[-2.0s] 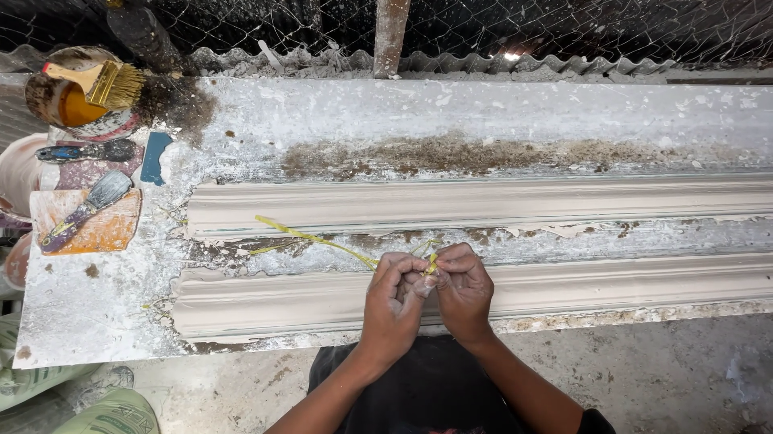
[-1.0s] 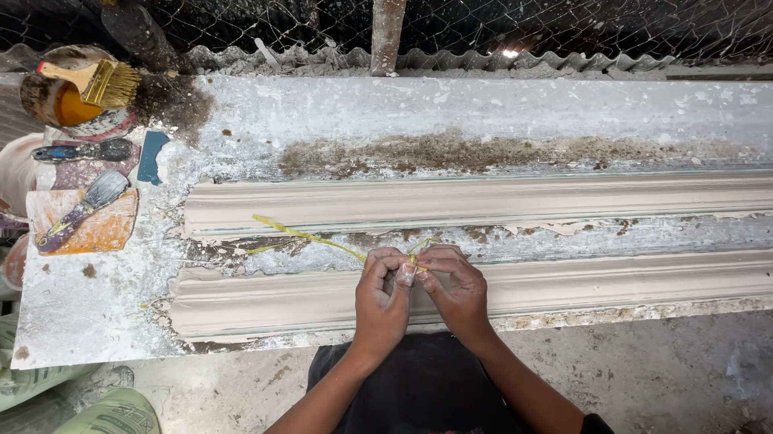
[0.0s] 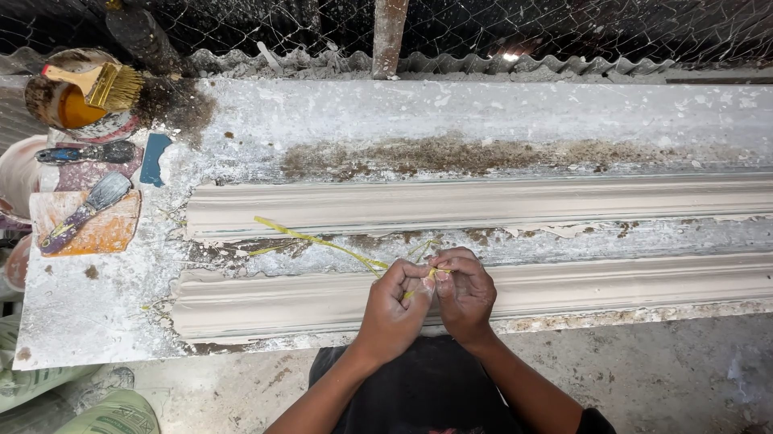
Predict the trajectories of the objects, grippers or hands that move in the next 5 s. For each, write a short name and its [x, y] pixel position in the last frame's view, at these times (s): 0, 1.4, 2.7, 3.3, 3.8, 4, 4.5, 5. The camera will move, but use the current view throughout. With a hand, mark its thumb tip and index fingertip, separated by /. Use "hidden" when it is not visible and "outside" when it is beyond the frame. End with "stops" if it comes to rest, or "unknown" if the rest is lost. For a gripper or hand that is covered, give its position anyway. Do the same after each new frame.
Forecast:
yellow plastic strip: [431, 276] [429, 279] [441, 269] [409, 279] [450, 287] [442, 282] [406, 270] [428, 273]
left hand: [430, 284]/[429, 285] [395, 278]/[398, 298] [421, 293]/[438, 295] [399, 260]/[390, 263] [433, 336]/[449, 329] [440, 315]/[437, 316] [391, 238]/[380, 246] [399, 280]/[414, 292]
right hand: [437, 275]/[444, 266] [461, 281]/[461, 292] [466, 248]/[468, 244] [435, 288]/[439, 286] [457, 257]/[459, 252] [460, 256]/[462, 252] [428, 290]/[433, 287] [460, 260]/[460, 257]

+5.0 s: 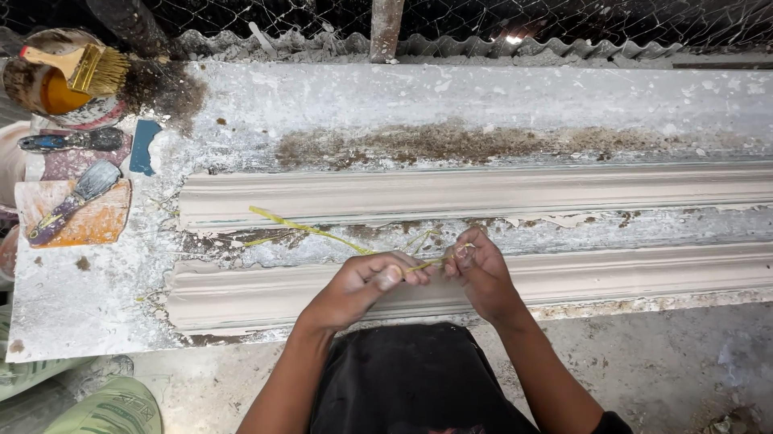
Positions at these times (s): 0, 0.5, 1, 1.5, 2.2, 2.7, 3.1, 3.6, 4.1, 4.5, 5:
yellow plastic strip: [426, 264] [418, 254] [412, 264] [401, 250] [412, 241] stops
yellow plastic strip: [286, 235] [286, 235] [286, 235] [286, 235] [315, 237] [494, 250] [530, 262] [547, 247] [535, 264] [520, 264] [550, 226]
left hand: [398, 273]/[413, 284] [408, 253]/[401, 255] [400, 279]/[394, 282] [371, 254]/[365, 247] [344, 254]/[354, 237] [476, 270]/[477, 261] [496, 253]/[495, 255] [510, 253]/[508, 261] [521, 246]/[511, 218] [476, 262]/[488, 255] [496, 248]/[498, 245]
right hand: [458, 251]/[459, 248] [434, 258]/[436, 257] [434, 256]/[433, 249] [418, 239]/[433, 227] [441, 255]/[437, 250] [464, 236]/[446, 242] [516, 220]/[503, 234] [525, 220]/[494, 217] [507, 231]/[490, 228] [496, 266]/[483, 266] [498, 252]/[478, 235]

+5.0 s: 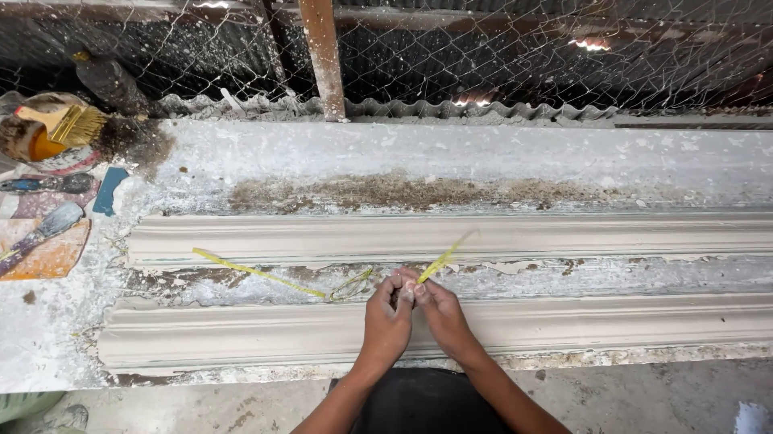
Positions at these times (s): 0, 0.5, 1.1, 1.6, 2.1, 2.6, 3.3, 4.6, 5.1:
yellow plastic strip: [437, 262] [424, 251] [395, 298] [425, 303] [430, 302] [427, 301] [425, 295] [430, 292] [424, 295]
left hand: [410, 286]/[415, 283] [415, 303]/[414, 295] [429, 345]/[436, 341] [415, 311]/[426, 300] [427, 286]/[431, 294] [421, 292]/[426, 294] [418, 302]/[424, 295] [428, 293]/[425, 290] [427, 305]/[422, 280]
right hand: [415, 291]/[402, 274] [421, 280]/[410, 274] [433, 339]/[427, 335] [426, 309]/[426, 304] [431, 295]/[442, 289] [425, 297]/[442, 297] [432, 294]/[430, 285] [437, 286]/[440, 286] [447, 282]/[448, 280]

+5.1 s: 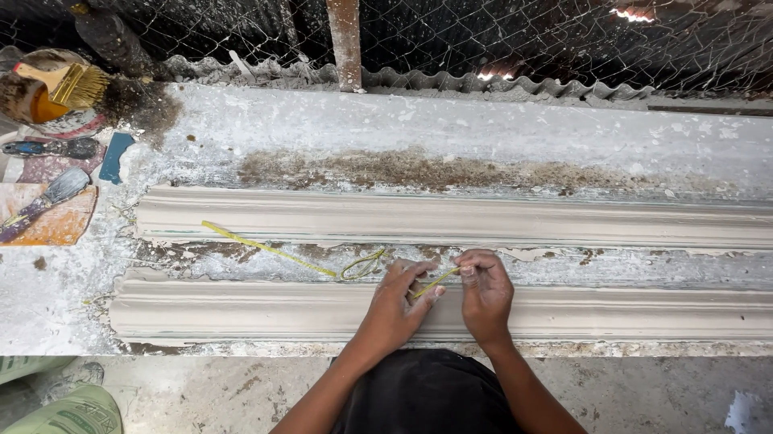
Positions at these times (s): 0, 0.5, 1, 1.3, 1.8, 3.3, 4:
yellow plastic strip: [437, 281] [432, 276] [436, 277] [413, 264] [418, 266] [430, 292] [410, 274]
left hand: [440, 290]/[436, 265] [415, 278]/[428, 280] [412, 290]/[407, 300] [384, 256]/[395, 253] [417, 289]/[426, 283] [408, 304]/[419, 316] [389, 265]/[402, 259]
right hand: [460, 268]/[461, 265] [434, 279]/[428, 278] [462, 277]/[453, 282] [448, 269]/[439, 266] [450, 278]/[452, 280] [457, 273]/[460, 271] [443, 291]/[452, 291]

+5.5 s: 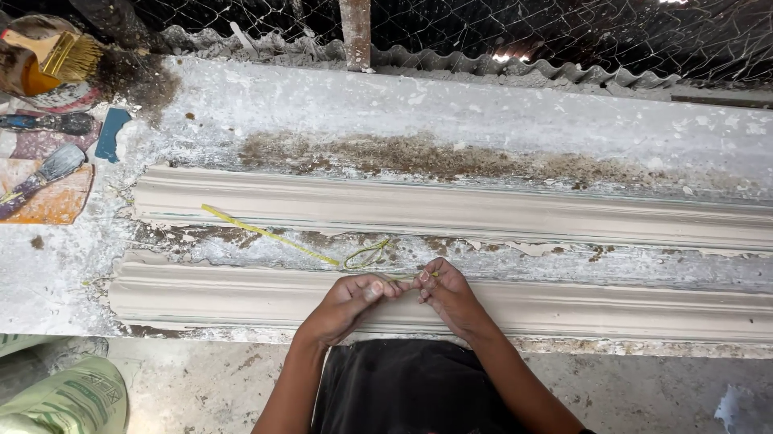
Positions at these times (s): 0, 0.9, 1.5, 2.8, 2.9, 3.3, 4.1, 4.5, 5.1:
yellow plastic strip: [407, 280] [380, 261] [370, 253] stops
yellow plastic strip: [269, 234] [269, 234] [272, 237] [326, 272] [316, 271] [297, 225] [309, 219] [316, 250] [328, 227]
left hand: [381, 288]/[389, 296] [356, 264]/[348, 250] [294, 270]/[312, 245] [351, 262]/[354, 260] [350, 259]/[353, 259] [350, 250]/[354, 250] [329, 262]/[356, 240] [314, 258]/[326, 241] [345, 252]/[348, 252]
right hand: [425, 277]/[426, 274] [388, 265]/[395, 260] [394, 253]/[401, 243] [387, 229]/[381, 243] [383, 229]/[380, 243] [378, 221]/[360, 219] [366, 254]/[364, 256] [383, 258]/[376, 254] [360, 245]/[349, 238]

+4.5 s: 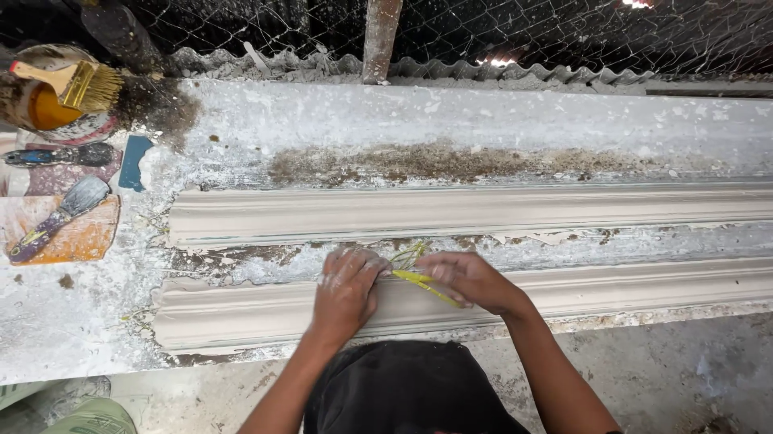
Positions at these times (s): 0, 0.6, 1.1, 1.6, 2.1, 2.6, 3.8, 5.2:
yellow plastic strip: [418, 280] [435, 256] [415, 240] [402, 281] [406, 281] [411, 282] [420, 265] [422, 264]
left hand: [371, 281]/[382, 263] [404, 272]/[404, 271] [411, 289]/[406, 275] [421, 321]/[428, 316] [401, 305]/[414, 299] [405, 270]/[407, 271] [414, 276]/[423, 274] [424, 271]/[421, 272]
right hand: [434, 273]/[421, 269] [414, 264]/[398, 256] [417, 257]/[409, 255] [426, 306]/[421, 310] [413, 307]/[410, 302] [415, 278]/[419, 268] [427, 271]/[427, 261] [433, 262]/[431, 255]

